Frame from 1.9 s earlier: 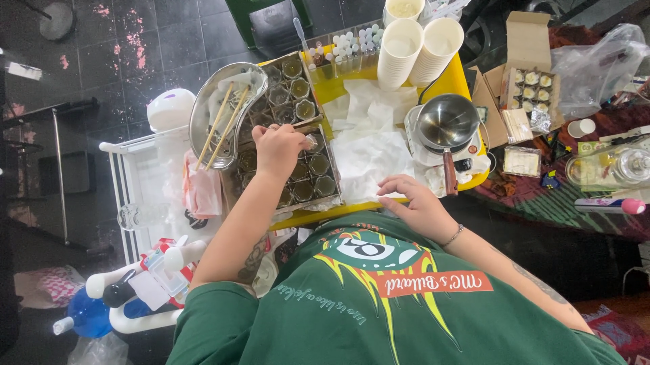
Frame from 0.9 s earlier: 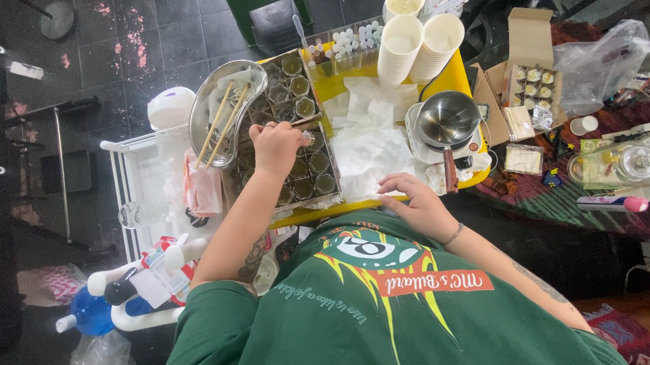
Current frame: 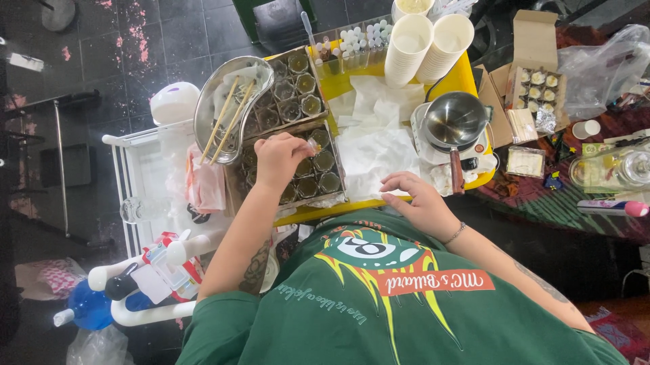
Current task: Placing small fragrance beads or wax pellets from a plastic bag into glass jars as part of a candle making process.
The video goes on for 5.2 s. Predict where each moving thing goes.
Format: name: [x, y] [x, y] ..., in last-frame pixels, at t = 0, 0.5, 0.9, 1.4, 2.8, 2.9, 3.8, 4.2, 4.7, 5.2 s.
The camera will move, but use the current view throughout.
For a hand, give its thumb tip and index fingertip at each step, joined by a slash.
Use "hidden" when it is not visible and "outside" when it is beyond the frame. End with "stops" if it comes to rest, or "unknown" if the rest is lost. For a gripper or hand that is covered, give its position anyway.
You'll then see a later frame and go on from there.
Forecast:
small clear plastic bag: [313, 146] [320, 158] [318, 156] [319, 156] [317, 154] [315, 156] [328, 178] [326, 177] [311, 176] [324, 182]
left hand: [309, 152]/[305, 150] [317, 163]/[313, 163] [312, 160]/[312, 163] [313, 161]/[314, 163] [310, 159]/[309, 162] [308, 161]/[309, 163] [321, 180]/[321, 181] [319, 180]/[319, 182] [306, 184]/[305, 178] [319, 186]/[317, 187]

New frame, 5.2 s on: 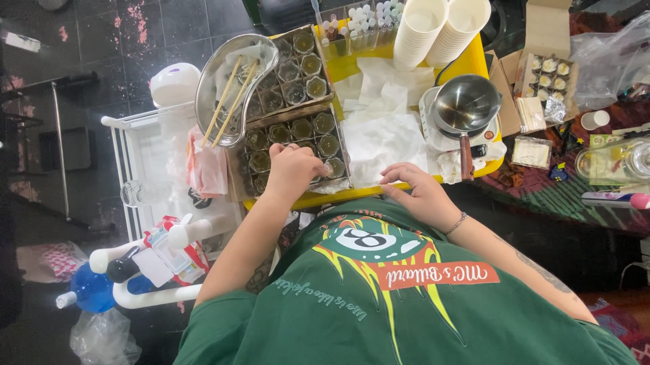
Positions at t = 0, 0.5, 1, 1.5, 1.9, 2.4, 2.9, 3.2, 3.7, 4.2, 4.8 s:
small clear plastic bag: [328, 169] [330, 169] [331, 169] [304, 160] [304, 170] [302, 171] [302, 173] [298, 170] [302, 167] [299, 171] [296, 148]
left hand: [323, 173]/[320, 174] [322, 172]/[322, 173] [324, 173]/[323, 172] [298, 167]/[297, 165] [300, 177]/[297, 173] [298, 177]/[296, 175] [294, 176]/[295, 174] [293, 175]/[292, 173] [297, 173]/[295, 171] [295, 175]/[293, 173] [295, 154]/[290, 152]

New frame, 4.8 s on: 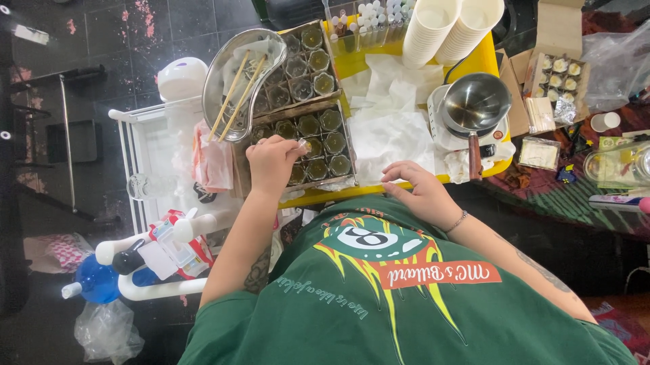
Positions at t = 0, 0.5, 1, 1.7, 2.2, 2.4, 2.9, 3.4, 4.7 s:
small clear plastic bag: [305, 146] [305, 146] [306, 144] [309, 144] [308, 144] [306, 145] [301, 127] [304, 126] [284, 127]
left hand: [303, 152]/[298, 150] [302, 149]/[301, 151] [301, 149]/[300, 149] [305, 149]/[303, 149] [303, 149]/[303, 149] [301, 149]/[302, 149] [300, 133]/[294, 129] [301, 130]/[297, 128] [286, 134]/[278, 132]

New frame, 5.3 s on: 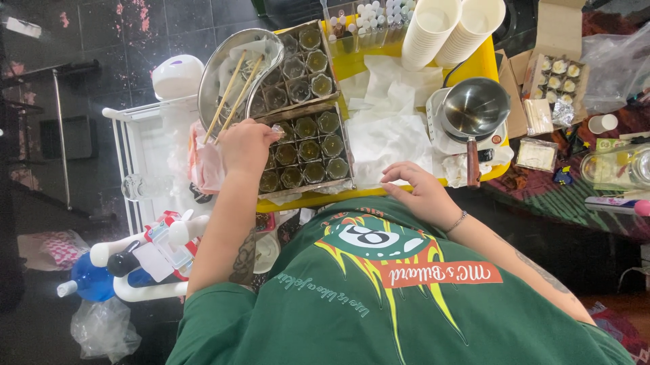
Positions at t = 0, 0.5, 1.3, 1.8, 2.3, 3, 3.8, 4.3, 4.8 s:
small clear plastic bag: [277, 131] [276, 130] [277, 146] [282, 155] [278, 150] [279, 148] [275, 152] [282, 176] [283, 171]
left hand: [277, 136]/[270, 134] [277, 134]/[269, 134] [275, 150]/[268, 148] [276, 160]/[274, 158] [277, 155]/[272, 155] [278, 153]/[272, 152] [276, 157]/[268, 155] [277, 180]/[277, 178] [282, 175]/[277, 175]

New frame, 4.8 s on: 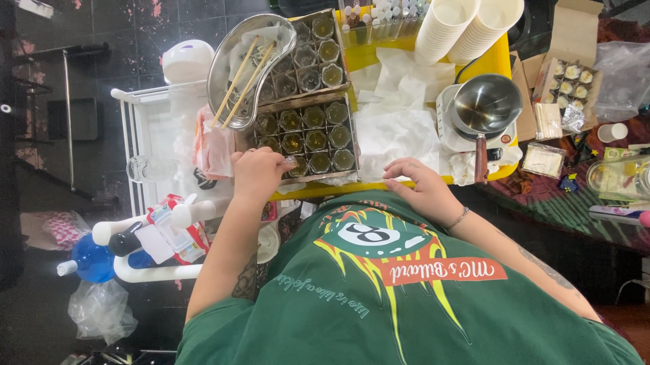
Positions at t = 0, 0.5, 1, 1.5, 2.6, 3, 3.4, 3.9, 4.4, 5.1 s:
small clear plastic bag: [289, 161] [289, 163] [290, 169] [293, 168] [263, 165] [268, 166] [271, 170] [265, 164] [263, 147] [268, 143]
left hand: [288, 166]/[283, 166] [288, 170]/[281, 167] [287, 174]/[284, 172] [289, 172]/[284, 171] [263, 169]/[256, 167] [268, 173]/[258, 170] [267, 175]/[262, 172] [266, 170]/[259, 167] [262, 153]/[255, 150] [265, 148]/[258, 146]

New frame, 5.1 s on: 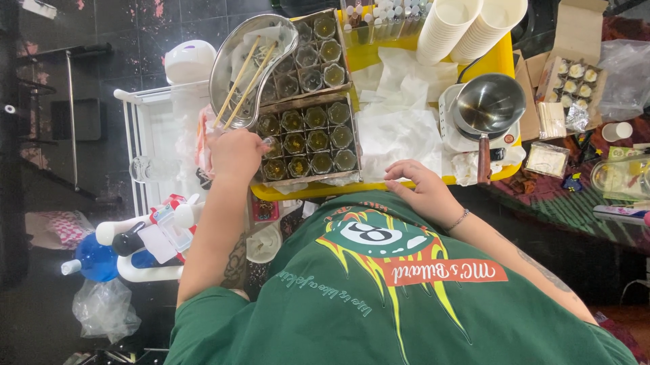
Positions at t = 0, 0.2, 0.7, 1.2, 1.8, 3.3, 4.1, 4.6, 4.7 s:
small clear plastic bag: [268, 143] [268, 142] [259, 127] [266, 124] [269, 122] [257, 129] [363, 152] [383, 147] [384, 149]
left hand: [265, 149]/[259, 146] [266, 146]/[258, 145] [261, 133]/[254, 133] [262, 127]/[257, 132] [260, 127]/[257, 131] [265, 134]/[256, 134] [380, 151]/[358, 144] [394, 159]/[374, 140] [392, 162]/[374, 143]
right hand: [389, 186]/[390, 181] [390, 185]/[389, 181] [389, 184]/[389, 180] [391, 185]/[390, 181] [391, 185]/[390, 180] [390, 187]/[388, 175] [364, 172]/[382, 136] [386, 162]/[394, 140] [391, 163]/[400, 138]

